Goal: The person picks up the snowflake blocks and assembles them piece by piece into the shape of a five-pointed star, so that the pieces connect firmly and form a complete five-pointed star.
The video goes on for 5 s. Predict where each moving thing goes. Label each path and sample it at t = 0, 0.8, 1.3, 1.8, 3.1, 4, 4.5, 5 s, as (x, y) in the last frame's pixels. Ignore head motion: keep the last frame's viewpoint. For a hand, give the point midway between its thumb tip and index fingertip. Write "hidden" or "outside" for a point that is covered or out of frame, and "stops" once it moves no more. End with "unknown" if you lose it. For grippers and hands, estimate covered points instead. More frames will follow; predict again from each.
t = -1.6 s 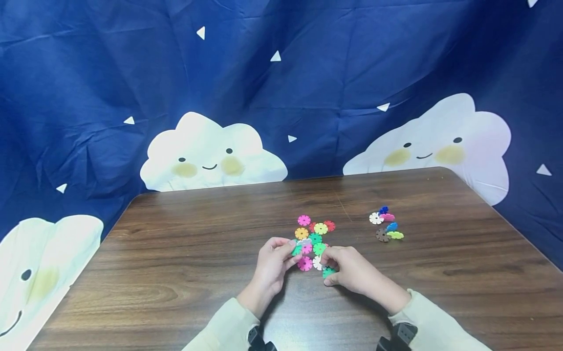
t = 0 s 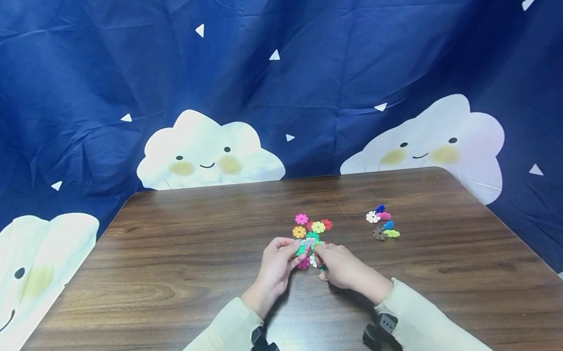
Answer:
joined green and white snowflake blocks: (304, 247) (304, 247) (304, 247) (303, 246) (306, 248) (312, 248) (358, 248) (389, 250)
green snowflake block: (323, 268) (326, 267) (329, 269) (323, 255) (308, 250) (316, 252) (365, 248) (397, 251)
left hand: (304, 243) (304, 242) (304, 243) (306, 241) (308, 244) (314, 248) (311, 257) (312, 265)
right hand: (326, 271) (326, 267) (331, 271) (328, 254) (320, 249) (327, 248) (372, 249) (402, 250)

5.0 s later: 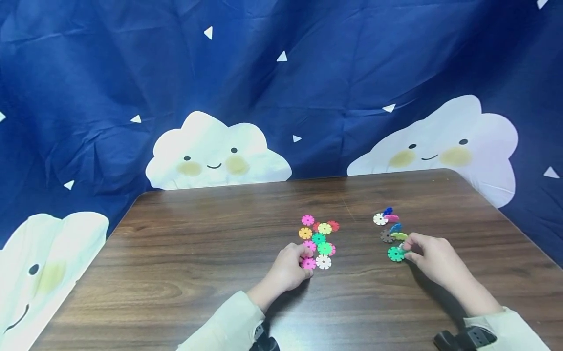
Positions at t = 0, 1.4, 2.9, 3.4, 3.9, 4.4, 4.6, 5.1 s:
pink snowflake block: (309, 263) (308, 265) (306, 259) (300, 250) (307, 251) (308, 251) (309, 252) (306, 259)
light green snowflake block: (325, 249) (325, 248) (334, 234) (334, 237) (324, 244) (320, 248) (319, 249) (316, 254)
left hand: (318, 266) (316, 266) (313, 258) (308, 248) (314, 249) (316, 250) (316, 251) (312, 254)
right hand: (411, 253) (329, 247) (338, 231) (341, 234) (331, 244) (327, 247) (326, 249) (322, 255)

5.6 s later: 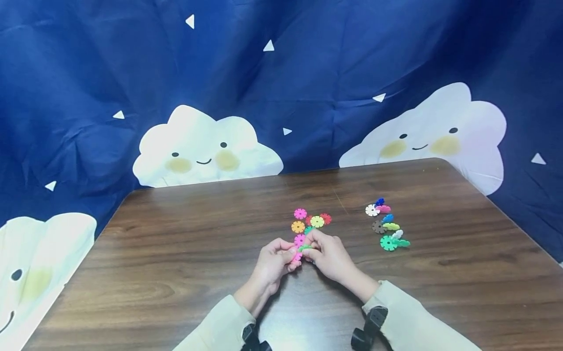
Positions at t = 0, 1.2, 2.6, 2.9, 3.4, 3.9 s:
pink snowflake block: (296, 256) (293, 251) (293, 246) (297, 246) stops
light green snowflake block: (305, 249) (300, 241) (298, 237) (301, 236) (307, 234) (307, 235)
deep pink snowflake block: hidden (319, 243) (322, 240) (322, 239) (310, 243) (307, 245)
right hand: (310, 251) (326, 240) (328, 238) (330, 237) (319, 241) (317, 244)

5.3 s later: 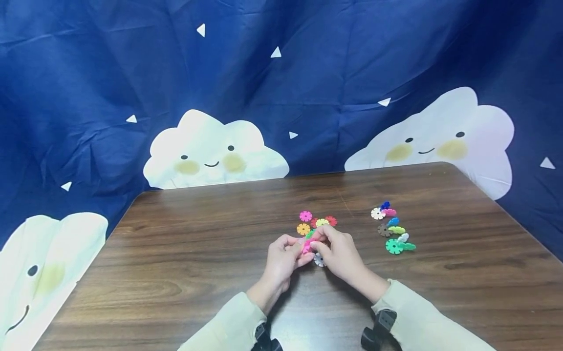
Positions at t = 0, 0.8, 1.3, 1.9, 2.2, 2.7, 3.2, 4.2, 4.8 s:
pink snowflake block: (305, 247) (350, 245) (391, 259) (406, 259) stops
light green snowflake block: (310, 235) (360, 236) (402, 251) (416, 251) stops
deep pink snowflake block: (309, 247) (363, 244) (405, 259) (418, 260) stops
white snowflake block: (318, 259) (318, 259) (318, 259) (318, 259) (318, 259) (318, 259) (321, 258) (321, 254) (325, 244)
right hand: (319, 241) (370, 245) (412, 260) (427, 260) (420, 249) (343, 251) (325, 261) (326, 256) (329, 246)

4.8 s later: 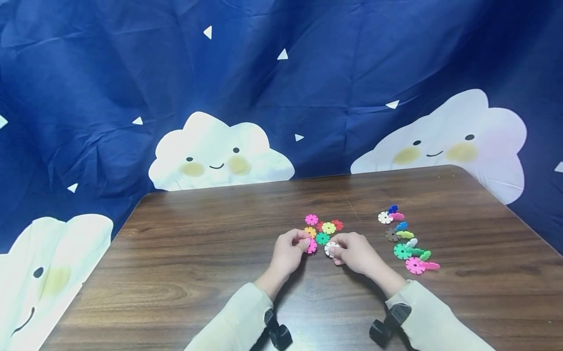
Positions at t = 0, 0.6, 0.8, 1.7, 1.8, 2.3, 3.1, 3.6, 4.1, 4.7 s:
pink snowflake block: (311, 246) (312, 247) (312, 248) (314, 261) (314, 263) (312, 259) (307, 251) (308, 252) (309, 251) (308, 246)
white snowflake block: (332, 249) (331, 243) (328, 245) (321, 255) (321, 255) (320, 251) (314, 242) (315, 243) (316, 242) (312, 239)
left hand: (316, 241) (317, 241) (318, 239) (322, 250) (322, 252) (319, 250) (314, 245) stops
right hand: (335, 250) (335, 242) (332, 244) (326, 258) (325, 260) (325, 253) (335, 225) stops

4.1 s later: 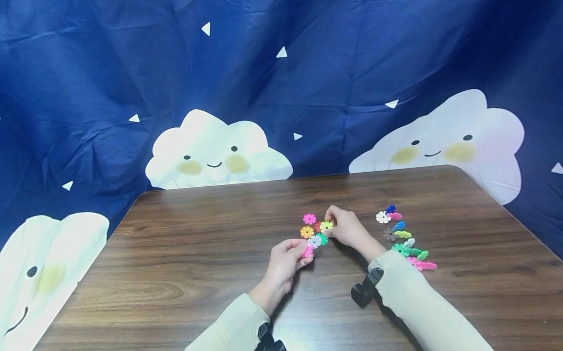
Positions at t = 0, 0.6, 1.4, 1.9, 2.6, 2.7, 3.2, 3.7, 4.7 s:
pink snowflake block: (307, 251) (306, 246) (305, 245) (306, 246) (307, 250) (308, 252) (307, 244) (308, 249) (296, 245)
yellow snowflake block: (326, 227) (329, 228) (321, 243) (319, 244) (319, 248) (318, 249) (314, 244) stops
right hand: (332, 227) (333, 226) (327, 243) (325, 245) (322, 250) (322, 250) (323, 245) (327, 245) (332, 237)

